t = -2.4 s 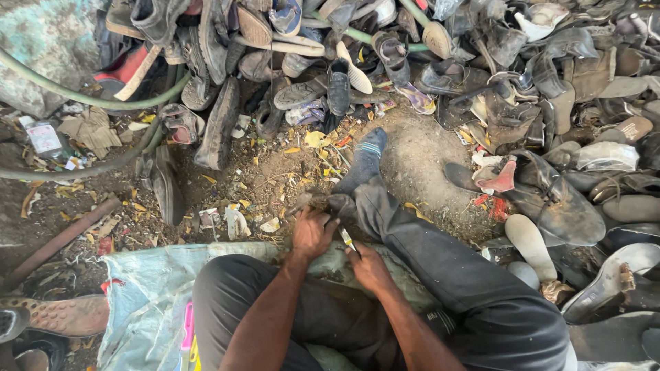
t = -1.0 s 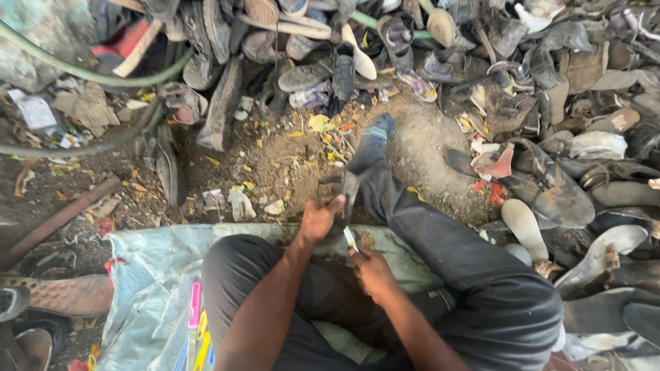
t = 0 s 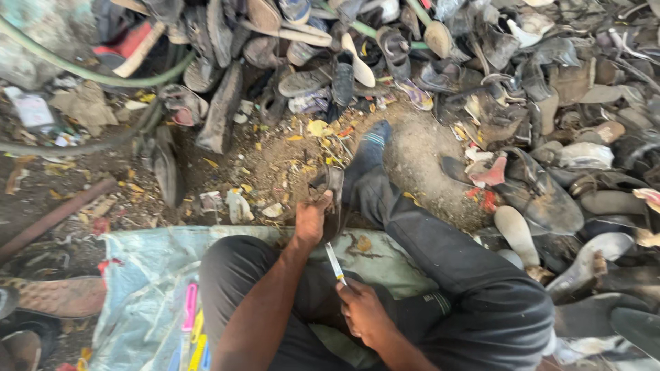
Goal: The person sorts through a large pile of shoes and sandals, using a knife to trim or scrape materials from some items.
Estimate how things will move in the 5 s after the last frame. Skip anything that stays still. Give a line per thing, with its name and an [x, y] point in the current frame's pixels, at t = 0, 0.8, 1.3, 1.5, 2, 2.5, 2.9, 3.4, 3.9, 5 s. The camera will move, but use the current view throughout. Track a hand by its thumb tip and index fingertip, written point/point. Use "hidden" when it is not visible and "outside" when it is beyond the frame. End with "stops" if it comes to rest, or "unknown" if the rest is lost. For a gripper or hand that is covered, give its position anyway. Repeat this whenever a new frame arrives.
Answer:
knife with yellow band: [337, 270] [333, 283] [344, 232] [327, 229] [325, 237] [317, 241] [324, 241] [329, 242] [344, 252] [336, 240]
worn dark brown shoe: [330, 201] [318, 211] [310, 225] [310, 222] [319, 216] [313, 219] [316, 221] [316, 220] [309, 219] [321, 213]
left hand: [330, 194]/[333, 197] [316, 188]/[301, 186] [319, 216]/[307, 208] [307, 227]/[298, 222] [307, 222]/[301, 222] [296, 225]/[287, 230] [305, 234]/[299, 233] [296, 240]/[295, 236] [288, 194]/[271, 179] [508, 224]/[503, 202]
right hand: [340, 282]/[332, 283] [341, 301]/[334, 289] [348, 249]/[346, 237] [329, 239]/[329, 226] [327, 248]/[327, 231] [318, 253]/[315, 235] [334, 255]/[336, 253] [336, 256]/[329, 244] [352, 265]/[349, 252] [347, 259]/[343, 245]

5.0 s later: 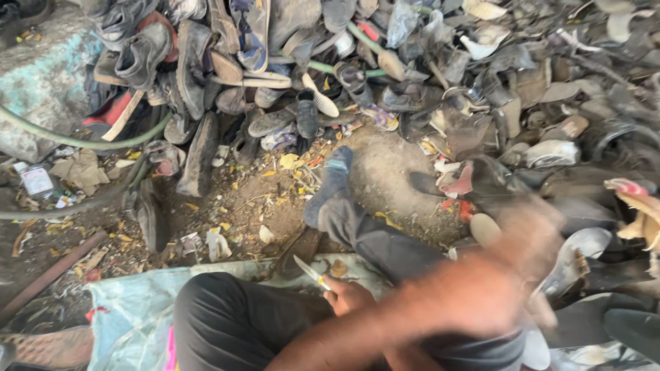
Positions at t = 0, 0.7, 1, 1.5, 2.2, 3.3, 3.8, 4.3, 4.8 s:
knife with yellow band: [316, 276] [328, 261] [318, 263] [312, 265] [335, 248] [316, 268] [290, 254] [290, 254] [297, 269]
worn dark brown shoe: [299, 250] [298, 248] [200, 272] hidden hidden hidden hidden hidden hidden
dusty dark loafer: [151, 216] [151, 216] [151, 216] [142, 210] [254, 238] [277, 233] [274, 237] [276, 235] [284, 236]
left hand: [462, 246]/[455, 224] [294, 249]/[295, 252] [169, 314]/[177, 292] [171, 235]/[149, 237] [309, 226]/[285, 216] [284, 252]/[286, 250] [284, 255]/[283, 256] [284, 253]/[284, 255] [283, 245]/[282, 246]
right hand: [327, 295]/[324, 280] [337, 283]/[337, 266] [325, 282]/[327, 266] [319, 285]/[322, 269] [334, 271]/[342, 256] [327, 292]/[324, 267] [302, 283]/[302, 258] [304, 286]/[300, 256] [305, 294]/[307, 269]

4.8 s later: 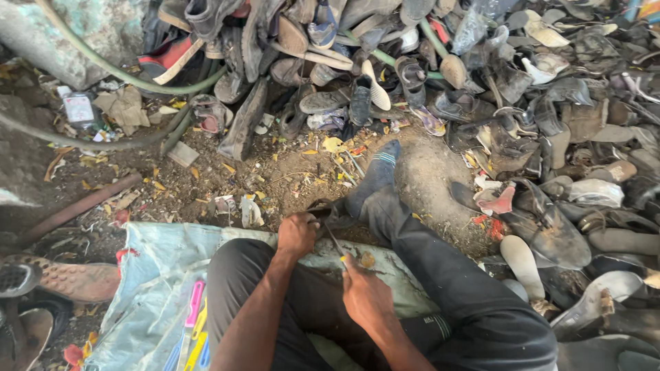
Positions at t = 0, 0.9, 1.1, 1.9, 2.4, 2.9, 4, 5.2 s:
knife with yellow band: [339, 251] [327, 248] [325, 263] [327, 271] [343, 281] [375, 267] [369, 272] [370, 259]
dusty dark loafer: [325, 217] [331, 221] [330, 221] [336, 231] [340, 236] [356, 228] [365, 223] [322, 233]
left hand: [318, 225]/[315, 227] [323, 231]/[319, 225] [324, 228]/[320, 224] [318, 223]/[321, 227] [324, 257]/[328, 252] [371, 257]/[367, 251] [359, 253]/[368, 243] [360, 233]/[356, 229]
right hand: [345, 276]/[348, 253] [326, 258]/[322, 263] [322, 276]/[318, 269] [316, 294]/[323, 276] [341, 299]/[338, 286] [373, 278]/[373, 269] [363, 286]/[361, 274] [371, 271]/[368, 265]

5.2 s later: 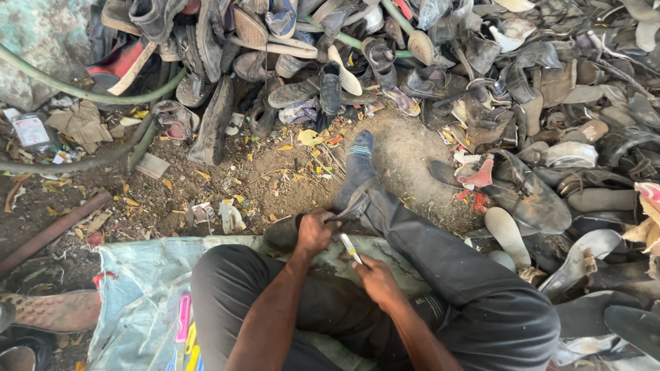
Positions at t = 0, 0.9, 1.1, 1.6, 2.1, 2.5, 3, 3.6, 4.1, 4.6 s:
knife with yellow band: [351, 249] [335, 246] [331, 258] [328, 258] [323, 269] [331, 269] [339, 247] [330, 256] [340, 250] [330, 258]
dusty dark loafer: [297, 230] [298, 226] [297, 223] [292, 220] [299, 217] [319, 220] [331, 214] stops
left hand: [338, 224]/[334, 220] [332, 217]/[327, 212] [327, 210]/[326, 210] [317, 207]/[315, 207] [314, 213]/[313, 203] [314, 236]/[315, 226] [327, 231]/[326, 219] [332, 233]/[335, 229] [335, 229]/[331, 211] [334, 228]/[327, 208]
right hand: [352, 262]/[349, 255] [334, 258]/[334, 264] [330, 263]/[331, 259] [325, 270]/[327, 260] [324, 280]/[323, 271] [330, 278]/[330, 273] [340, 252]/[339, 252] [330, 263]/[332, 263] [340, 256]/[342, 259] [329, 266]/[332, 272]

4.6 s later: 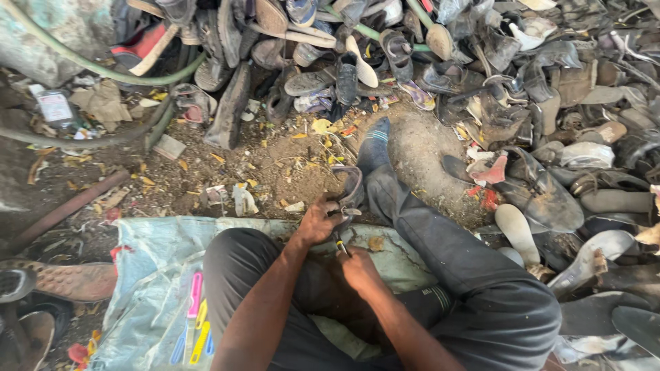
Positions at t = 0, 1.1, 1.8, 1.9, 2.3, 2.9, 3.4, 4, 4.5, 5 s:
knife with yellow band: [341, 247] [322, 269] [348, 252] [351, 248] [362, 252] [350, 258] [357, 244] [360, 210] [344, 192] [347, 216]
dusty dark loafer: [340, 201] [341, 214] [334, 209] [334, 206] [347, 205] [346, 203] [334, 208] [335, 198] [322, 193] [323, 196]
left hand: [346, 218]/[340, 198] [335, 198]/[336, 199] [322, 214]/[309, 205] [325, 210]/[308, 204] [353, 218]/[337, 221] [349, 216]/[346, 223] [317, 215]/[308, 205] [337, 189]/[328, 184] [332, 184]/[327, 184] [325, 184]/[320, 182]
right hand: [340, 255]/[342, 261] [314, 288]/[314, 293] [345, 270]/[344, 277] [347, 265]/[346, 266] [358, 268]/[357, 274] [345, 270]/[343, 277] [351, 267]/[353, 264] [363, 237]/[370, 218] [346, 209]/[347, 192] [348, 233]/[349, 216]

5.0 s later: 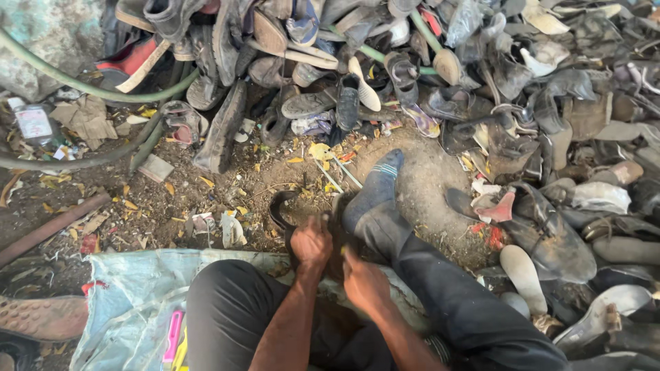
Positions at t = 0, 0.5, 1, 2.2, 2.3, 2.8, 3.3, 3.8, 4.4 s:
knife with yellow band: [344, 247] [339, 268] [371, 277] [372, 250] [369, 250] [349, 258] [346, 258] [350, 243] [345, 263]
dusty dark loafer: [320, 225] [326, 234] [326, 232] [315, 231] [299, 230] hidden hidden hidden hidden
dusty gray-black leather shoe: [222, 130] [222, 130] [222, 130] [222, 130] [222, 130] [222, 130] [234, 121] [288, 199] [314, 205]
left hand: [322, 212]/[316, 210] [303, 208]/[298, 205] [310, 213]/[305, 207] [302, 240]/[304, 236] [270, 246]/[279, 238] [189, 202]/[172, 189] [235, 152]/[218, 150] [273, 240]/[265, 225] [314, 231]/[303, 219]
right hand: [344, 265]/[346, 246] [345, 285]/[339, 269] [373, 303]/[378, 283] [370, 275]/[375, 270] [368, 275]/[372, 269] [350, 279]/[354, 269] [346, 285]/[350, 271] [351, 269]/[355, 259] [348, 289]/[353, 272]

